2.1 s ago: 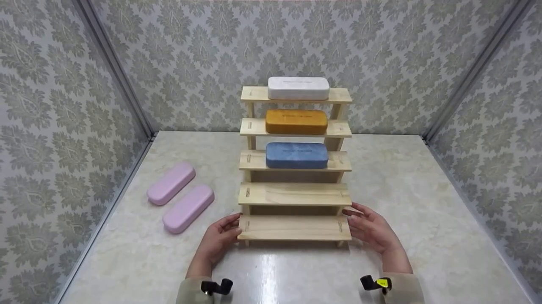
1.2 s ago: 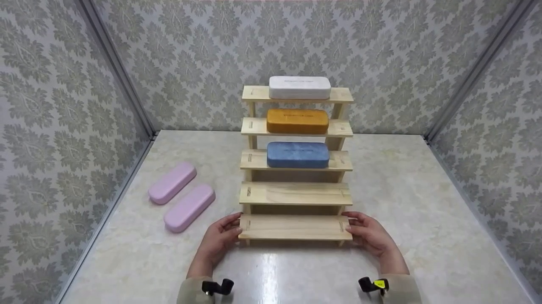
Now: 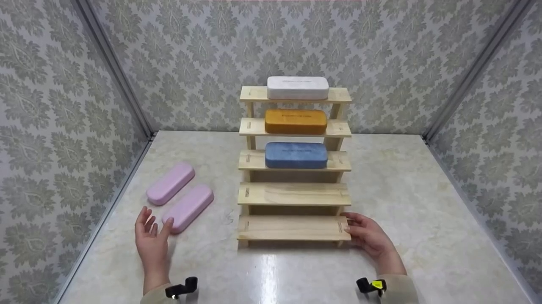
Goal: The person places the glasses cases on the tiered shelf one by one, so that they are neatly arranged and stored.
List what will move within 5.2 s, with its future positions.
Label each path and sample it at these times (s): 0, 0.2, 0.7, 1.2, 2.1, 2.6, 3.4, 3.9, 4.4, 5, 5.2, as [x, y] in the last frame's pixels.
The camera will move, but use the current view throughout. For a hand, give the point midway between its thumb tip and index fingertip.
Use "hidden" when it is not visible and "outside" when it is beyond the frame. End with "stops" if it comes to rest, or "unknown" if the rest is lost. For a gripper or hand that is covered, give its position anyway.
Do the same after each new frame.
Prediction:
pink glasses case: [188, 209] [188, 209] [188, 208] [186, 208] [184, 208] [185, 204] [216, 193] [246, 190] [275, 190] [296, 191] [296, 190]
left hand: [156, 210] [159, 209] [166, 211] [168, 213] [169, 213] [169, 212] [194, 200] [224, 192] [253, 188] [275, 187] [276, 187]

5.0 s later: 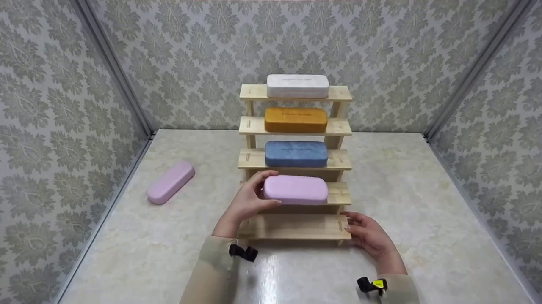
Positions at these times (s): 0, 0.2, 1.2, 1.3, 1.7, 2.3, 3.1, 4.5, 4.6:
left hand: [275, 186] [275, 186] [272, 184] [271, 184] [269, 184] [251, 183] [208, 178] [153, 187] [154, 188]

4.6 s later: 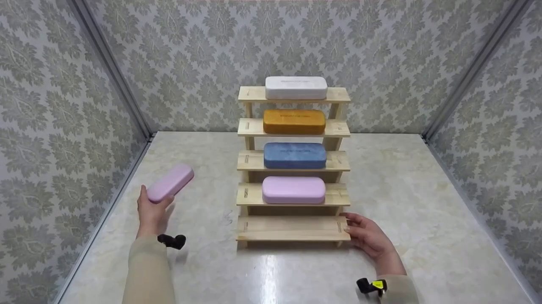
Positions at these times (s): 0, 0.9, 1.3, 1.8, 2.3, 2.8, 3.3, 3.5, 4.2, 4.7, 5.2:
pink glasses case: [170, 183] [167, 190] [168, 197] [168, 199] [177, 198] [203, 202] [237, 214] [250, 217] [287, 224] [294, 225] [297, 226]
left hand: [152, 190] [153, 196] [154, 203] [155, 208] [161, 210] [181, 212] [214, 217] [225, 219] [263, 220] [271, 221] [274, 222]

